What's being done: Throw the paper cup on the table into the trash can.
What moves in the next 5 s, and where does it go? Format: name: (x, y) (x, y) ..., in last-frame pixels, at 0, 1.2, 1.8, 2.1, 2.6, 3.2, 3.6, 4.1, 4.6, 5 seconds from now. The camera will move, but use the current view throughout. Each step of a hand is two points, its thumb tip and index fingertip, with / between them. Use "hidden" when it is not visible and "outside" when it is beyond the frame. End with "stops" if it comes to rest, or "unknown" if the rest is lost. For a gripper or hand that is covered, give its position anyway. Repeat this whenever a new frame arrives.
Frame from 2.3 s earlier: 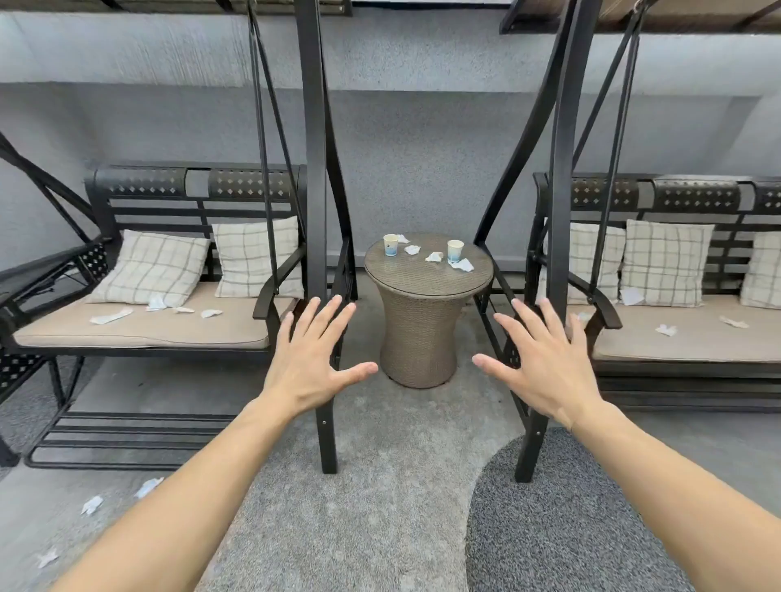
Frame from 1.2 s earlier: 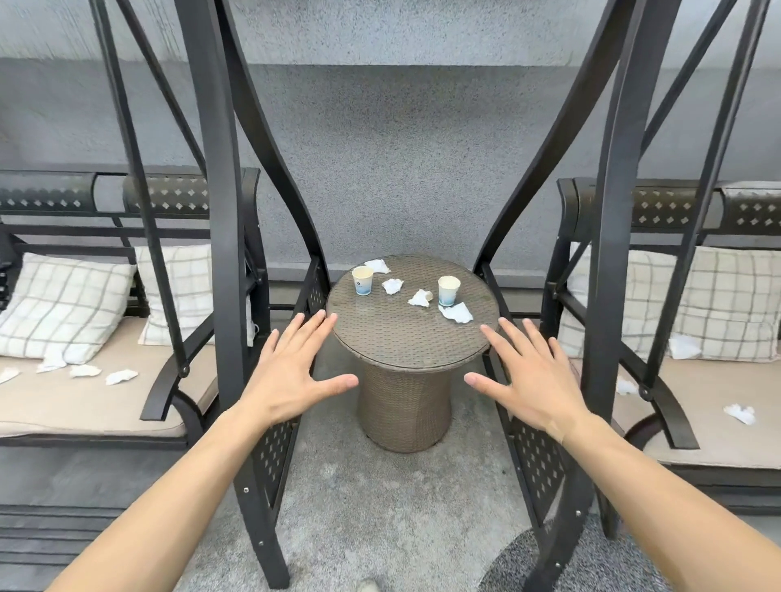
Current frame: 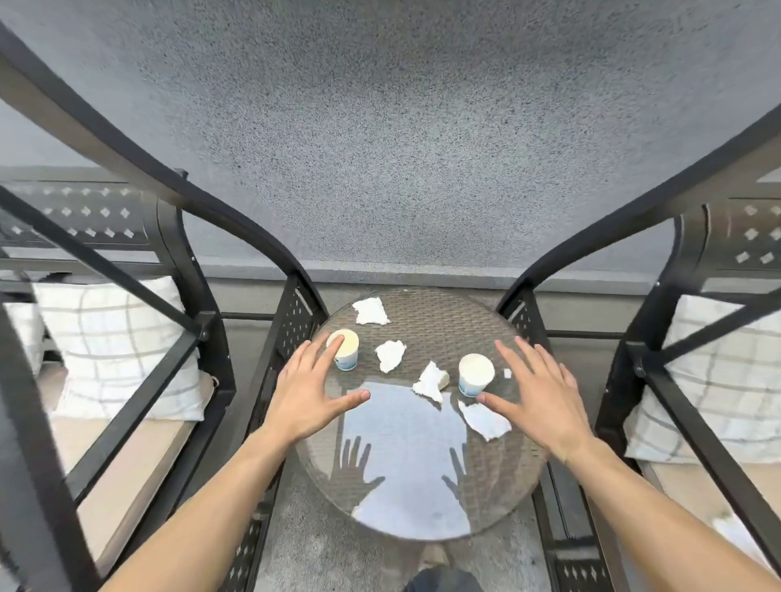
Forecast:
blue and white paper cup: (345, 350) (344, 351) (336, 335) (319, 341) (130, 566) hidden hidden hidden hidden hidden
blue and white paper cup: (475, 375) (468, 371) (434, 331) (413, 322) (248, 474) hidden hidden hidden hidden hidden
left hand: (367, 389)/(339, 332) (340, 363)/(341, 329) (346, 348)/(329, 320) (333, 359)/(306, 319) outside/(76, 559) unknown
right hand: (479, 392)/(499, 339) (460, 378)/(466, 348) (429, 339)/(430, 306) (410, 336)/(403, 295) (240, 512)/(204, 458) unknown

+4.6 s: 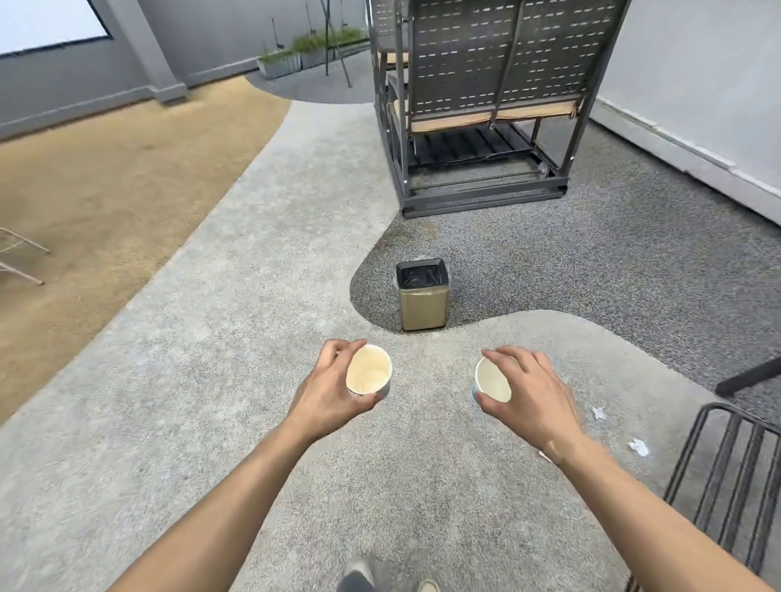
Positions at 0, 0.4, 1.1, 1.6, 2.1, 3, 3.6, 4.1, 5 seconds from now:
blue and white paper cup: (370, 371) (371, 311) (369, 230) (397, 200) (398, 206) (410, 276) (414, 288) stops
blue and white paper cup: (491, 380) (464, 310) (424, 218) (439, 181) (432, 187) (426, 262) (424, 279) stops
left hand: (390, 388)/(366, 335) (385, 314)/(367, 276) (377, 222)/(364, 201) (406, 190)/(394, 171) (403, 195)/(393, 179) (411, 269)/(404, 257) (414, 282)/(408, 269) (412, 256)/(406, 248) (441, 122)/(451, 105)
right hand: (476, 391)/(485, 347) (450, 314)/(458, 282) (416, 223)/(423, 203) (433, 182)/(436, 168) (427, 187)/(430, 177) (423, 264)/(424, 254) (424, 280)/(424, 271) (423, 258)/(426, 251) (467, 123)/(486, 109)

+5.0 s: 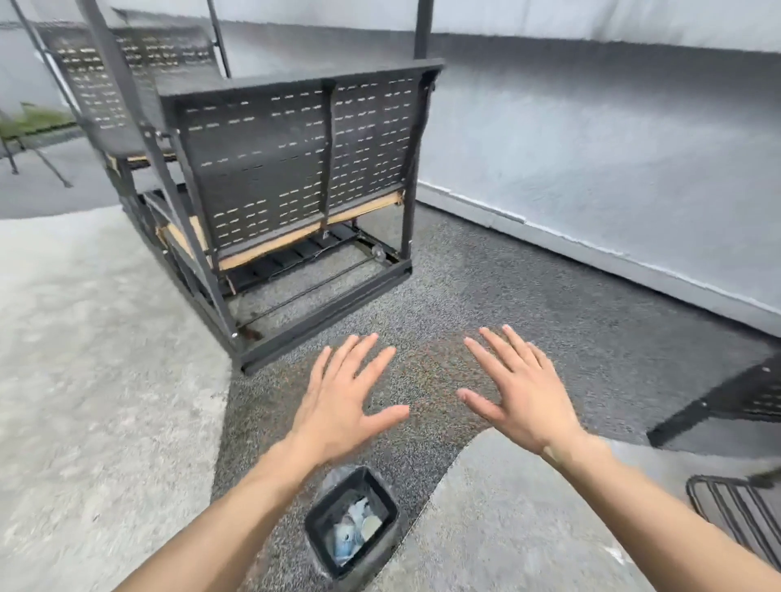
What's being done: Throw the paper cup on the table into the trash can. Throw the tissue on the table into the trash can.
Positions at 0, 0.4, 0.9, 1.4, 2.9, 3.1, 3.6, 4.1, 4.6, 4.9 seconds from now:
left hand: (414, 406)/(398, 343) (746, 563)/(723, 447) unknown
right hand: (470, 392)/(478, 339) outside unknown

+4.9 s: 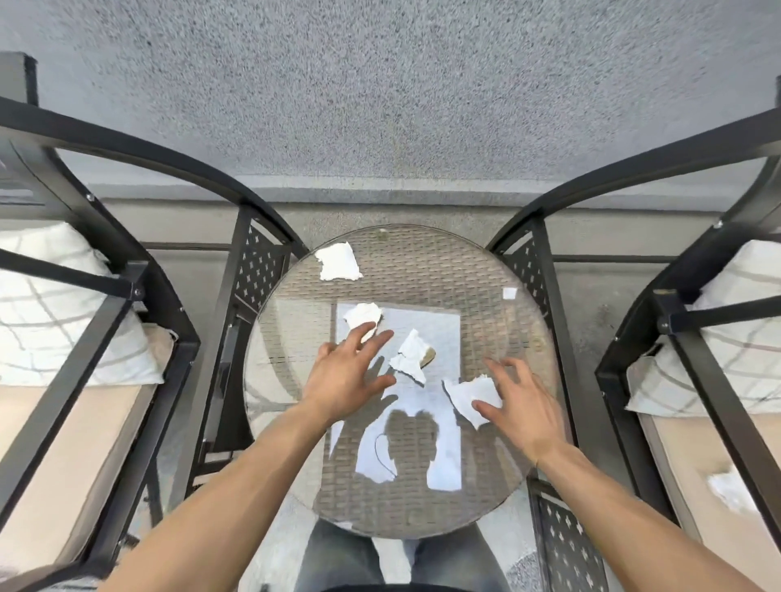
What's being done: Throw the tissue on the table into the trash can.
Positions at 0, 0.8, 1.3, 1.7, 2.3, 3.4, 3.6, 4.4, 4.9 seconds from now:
stained crumpled tissue: (412, 356) (418, 364) (341, 285) (341, 275) (334, 284) (153, 436) outside hidden hidden
large crumpled white tissue: (471, 398) (458, 386) (388, 326) (351, 335) (360, 321) (232, 416) (104, 542) hidden hidden
crumpled white tissue: (338, 261) (338, 261) (338, 261) (343, 256) (339, 277) (167, 403) (34, 539) hidden hidden
small crumpled white tissue: (362, 317) (362, 317) (362, 317) (357, 313) (369, 312) (210, 394) (74, 519) hidden hidden
left hand: (394, 374)/(388, 327) (409, 363)/(419, 355) (339, 285)/(345, 281) (333, 275)/(341, 274) (327, 284)/(336, 268) (154, 443)/(147, 429) outside/(5, 581) unknown
right hand: (474, 402)/(486, 358) (472, 390)/(463, 376) (389, 328)/(389, 324) (361, 329)/(357, 329) (375, 315)/(373, 298) (220, 398)/(214, 389) (98, 516)/(79, 513) unknown

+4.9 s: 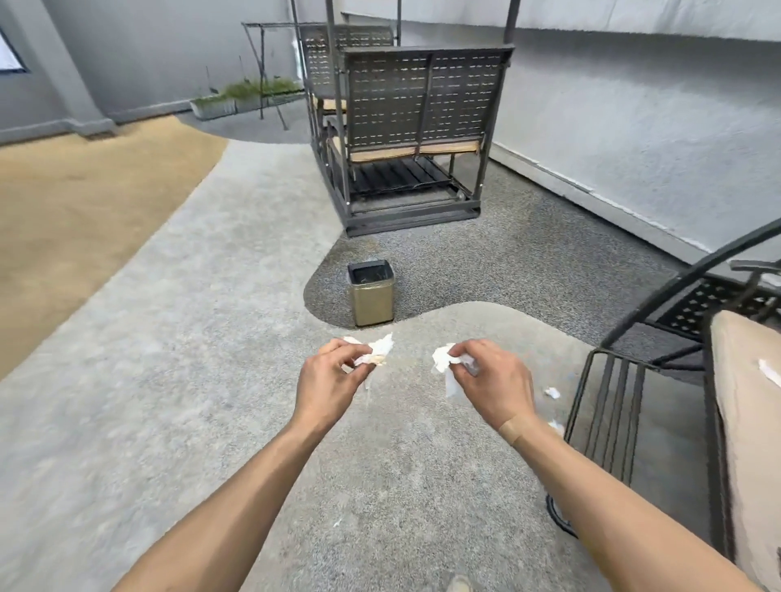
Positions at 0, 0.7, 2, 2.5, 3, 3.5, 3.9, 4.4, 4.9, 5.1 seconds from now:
stained crumpled tissue: (373, 358) (381, 252) (355, 182) (358, 180) (355, 213) (359, 258) (362, 278) stops
large crumpled white tissue: (453, 371) (445, 245) (389, 176) (383, 179) (380, 205) (381, 250) (379, 273) stops
crumpled white tissue: (382, 347) (387, 237) (357, 176) (359, 176) (355, 213) (359, 259) (362, 281) stops
small crumpled white tissue: (443, 356) (438, 234) (384, 169) (379, 173) (377, 199) (378, 244) (376, 268) stops
left hand: (373, 364)/(373, 349) (381, 252)/(379, 243) (355, 177)/(356, 171) (357, 173)/(357, 171) (353, 203)/(352, 203) (357, 248)/(356, 248) (360, 269)/(359, 269) (358, 258)/(356, 257) (355, 197)/(345, 191) (351, 162)/(335, 157)
right hand: (451, 362)/(449, 354) (447, 239)/(442, 234) (388, 169)/(387, 168) (382, 175)/(381, 173) (380, 200)/(379, 199) (381, 245)/(381, 244) (383, 269)/(380, 268) (379, 254)/(380, 253) (365, 185)/(365, 176) (359, 159)/(356, 148)

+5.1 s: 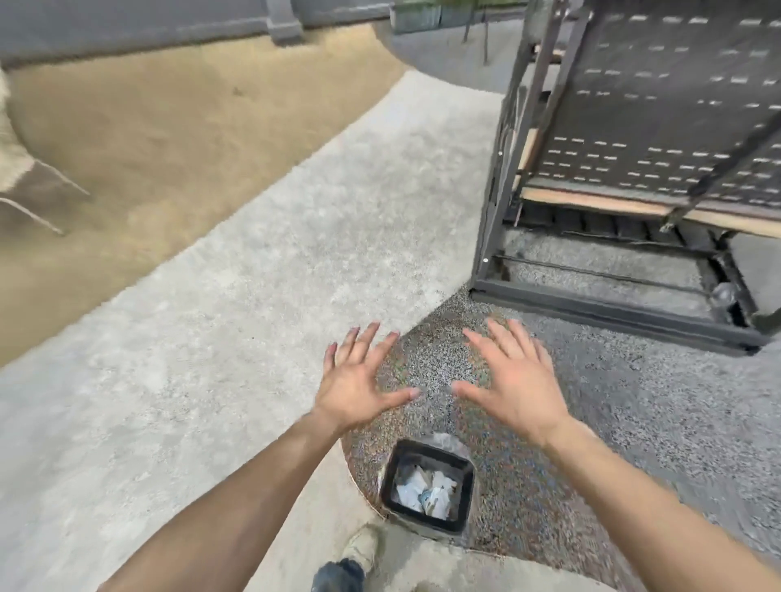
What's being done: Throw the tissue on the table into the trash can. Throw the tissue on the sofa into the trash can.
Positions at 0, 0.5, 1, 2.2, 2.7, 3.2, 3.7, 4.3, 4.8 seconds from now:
left hand: (418, 390)/(395, 327) (186, 433)/(122, 354) unknown
right hand: (452, 381)/(469, 324) (264, 386)/(263, 301) outside unknown

